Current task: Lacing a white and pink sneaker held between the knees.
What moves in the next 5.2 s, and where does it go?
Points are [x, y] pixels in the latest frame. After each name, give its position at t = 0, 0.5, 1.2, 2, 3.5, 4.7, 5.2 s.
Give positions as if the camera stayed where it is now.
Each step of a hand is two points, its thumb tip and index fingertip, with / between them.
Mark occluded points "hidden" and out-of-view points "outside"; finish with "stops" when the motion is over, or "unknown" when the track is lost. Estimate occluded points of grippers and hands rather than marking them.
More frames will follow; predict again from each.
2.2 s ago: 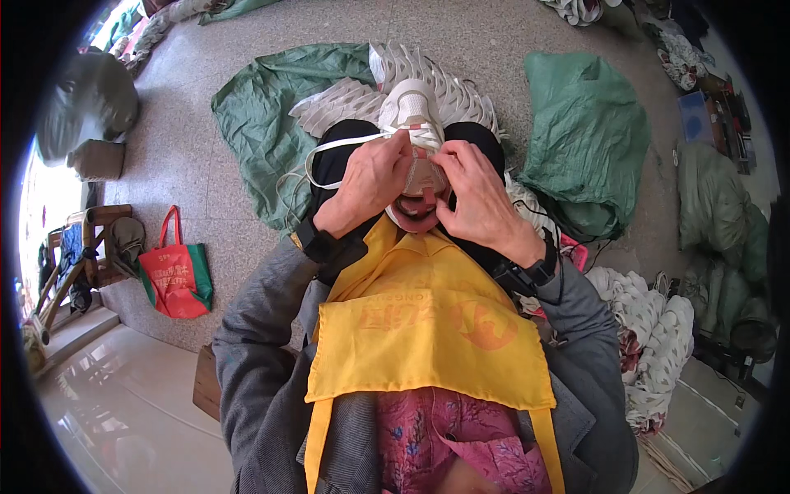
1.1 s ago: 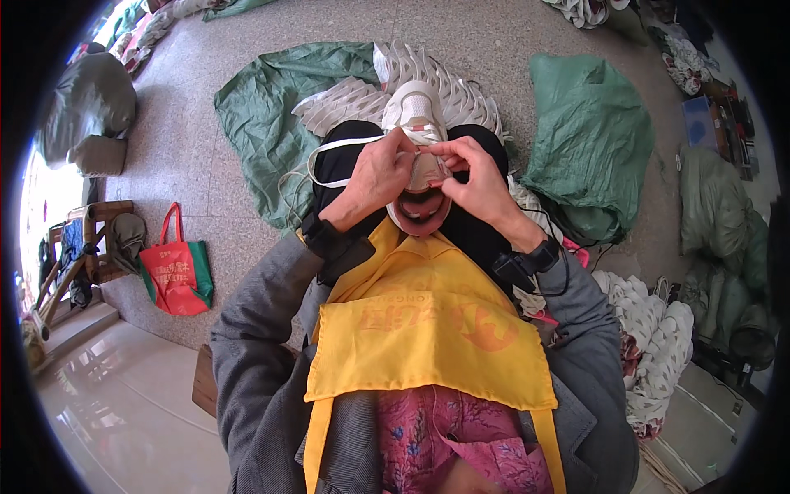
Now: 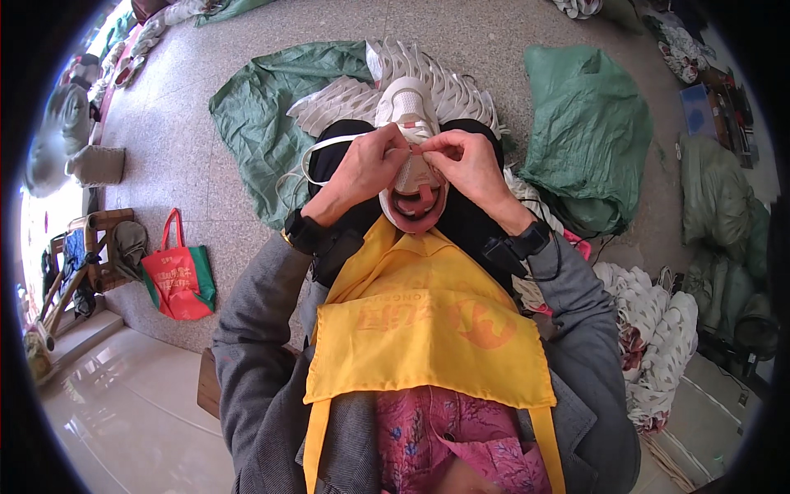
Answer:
white shoelace: [405, 141] [406, 139] [399, 130] [409, 141] [417, 144] [427, 148] [424, 153]
left hand: [399, 150]/[397, 152] [403, 146]/[403, 143] [402, 152]/[398, 150] [361, 136]/[359, 131] [400, 140]/[400, 132] [399, 146]/[397, 147] [393, 156]/[388, 158]
right hand: [428, 152]/[425, 146] [426, 156]/[424, 147] [428, 156]/[426, 146] [468, 142]/[464, 143] [452, 152]/[450, 148] [524, 124]/[534, 158] [510, 119]/[516, 149]

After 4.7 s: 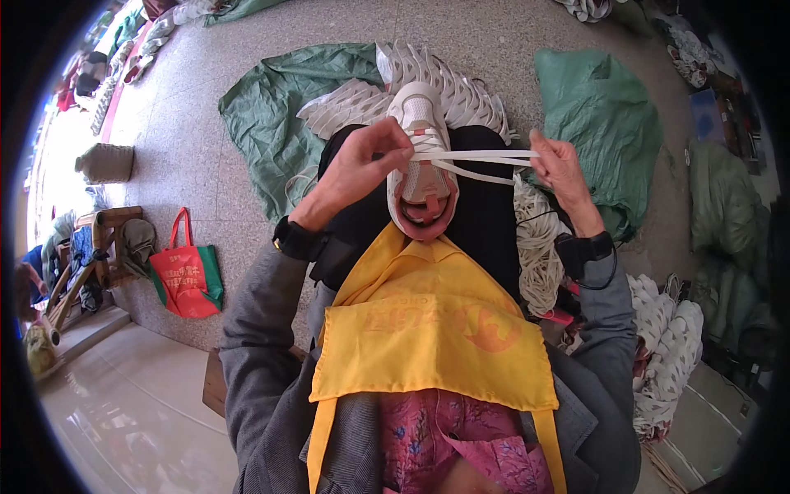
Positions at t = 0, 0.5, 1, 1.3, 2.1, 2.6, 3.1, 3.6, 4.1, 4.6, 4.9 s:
white shoelace: [438, 154] [435, 159] [421, 147] [423, 151] [427, 149] [425, 148] [424, 144] [426, 146] [425, 146] [428, 154] [424, 154]
left hand: [410, 152]/[408, 154] [404, 162]/[399, 164] [419, 176]/[413, 165] [413, 174]/[406, 163] [415, 161]/[411, 154] [421, 163]/[413, 157] [421, 160]/[411, 154] [414, 161]/[411, 154] [420, 162]/[409, 156] [405, 159]/[395, 159] [290, 176]/[281, 183]
right hand: [535, 132]/[545, 167] [521, 126]/[527, 156] [429, 172]/[423, 159] [437, 170]/[440, 161] [439, 159]/[445, 162] [436, 156]/[436, 160] [437, 157]/[437, 159] [438, 158]/[437, 161] [435, 158]/[435, 160] [450, 151]/[457, 141] [473, 144]/[476, 132]

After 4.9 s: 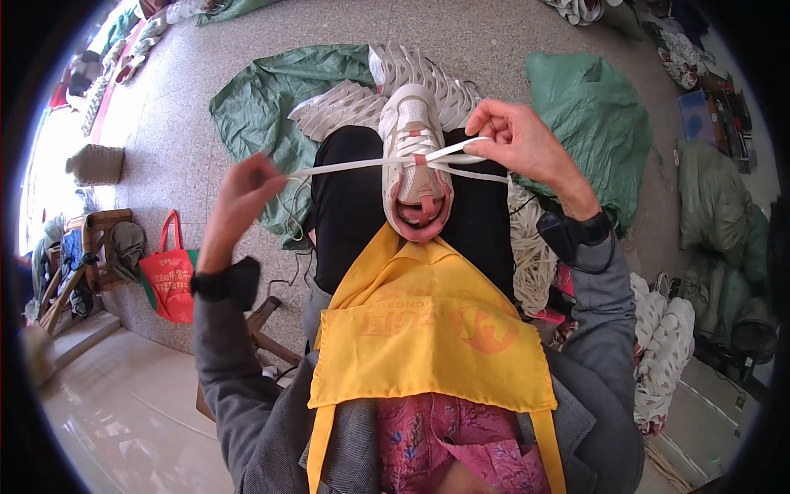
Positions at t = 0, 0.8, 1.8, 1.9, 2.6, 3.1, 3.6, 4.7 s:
left hand: [284, 179]/[275, 186] [378, 182]/[375, 172] [230, 213]/[222, 216] [212, 215]/[203, 219] [186, 202]/[181, 205] [295, 194]/[290, 196] [378, 175]/[369, 178] [383, 159]/[374, 162]
right hand: [468, 146]/[471, 134] [464, 171]/[464, 166] [603, 175]/[601, 172] [609, 179]/[607, 175] [576, 176]/[577, 185] [518, 148]/[511, 154] [452, 155]/[448, 152] [445, 164]/[449, 160]

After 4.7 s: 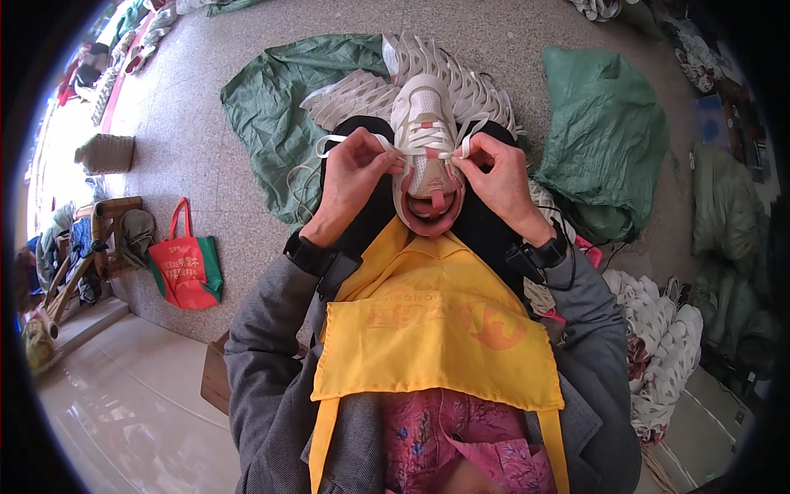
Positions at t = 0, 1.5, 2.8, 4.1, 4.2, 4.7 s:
white shoelace: [427, 147] [427, 141] [383, 136] [423, 154] [423, 155] [430, 156]
left hand: [394, 150]/[385, 153] [407, 163]/[396, 156] [400, 158]/[397, 149] [367, 161]/[361, 167] [303, 179]/[298, 188] [369, 176]/[352, 176]
right hand: [457, 157]/[462, 153] [463, 168]/[459, 155] [417, 161]/[423, 157] [511, 164]/[514, 178] [565, 169]/[566, 182] [557, 190]/[562, 204]

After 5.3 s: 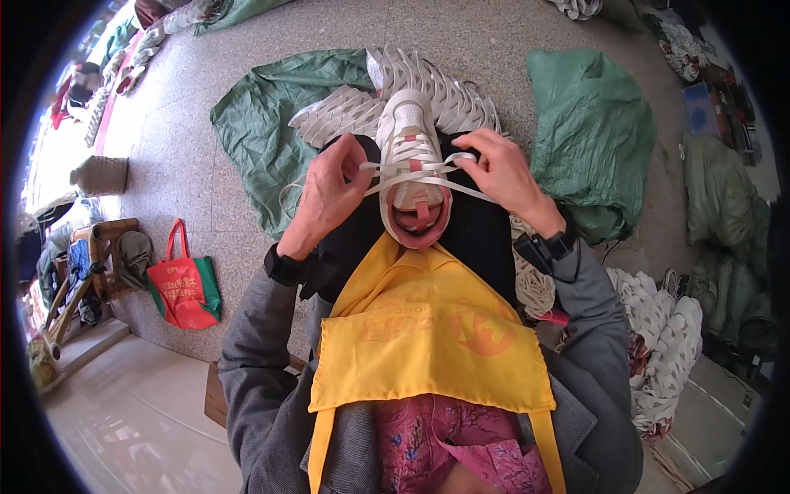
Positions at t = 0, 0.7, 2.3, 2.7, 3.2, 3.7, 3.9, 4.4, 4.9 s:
left hand: [369, 167]/[360, 163] [374, 152]/[369, 165] [313, 208]/[295, 202] [320, 211]/[307, 206] [373, 180]/[355, 175] [386, 176]/[368, 169] [385, 176]/[367, 167] [370, 193]/[359, 194] [331, 212]/[324, 212]
right hand: [465, 160]/[463, 146] [454, 167]/[450, 160] [448, 177]/[438, 152] [448, 175]/[438, 149] [463, 185]/[464, 179] [460, 183]/[446, 178] [468, 189]/[448, 182] [479, 183]/[479, 173] [540, 194]/[536, 187]

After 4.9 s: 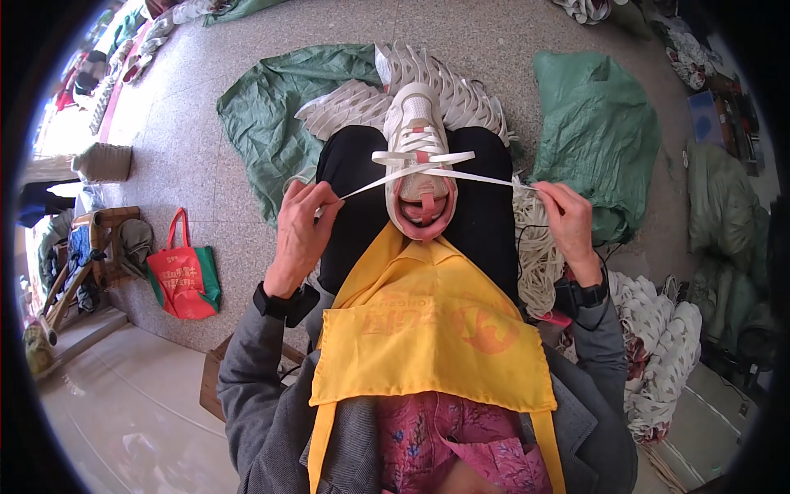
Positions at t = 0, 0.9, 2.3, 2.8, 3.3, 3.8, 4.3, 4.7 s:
left hand: [336, 201]/[330, 201] [264, 225]/[258, 224] [384, 174]/[385, 174] [383, 166]/[382, 162] [396, 176]/[392, 169] [389, 177]/[386, 173] [393, 176]/[389, 174] [398, 178]/[391, 174]
right hand: [544, 192]/[541, 184] [552, 192]/[550, 194] [473, 170]/[463, 169] [473, 169]/[463, 165] [474, 171]/[466, 163] [462, 170]/[461, 162] [453, 174]/[458, 168] [451, 175]/[456, 169]

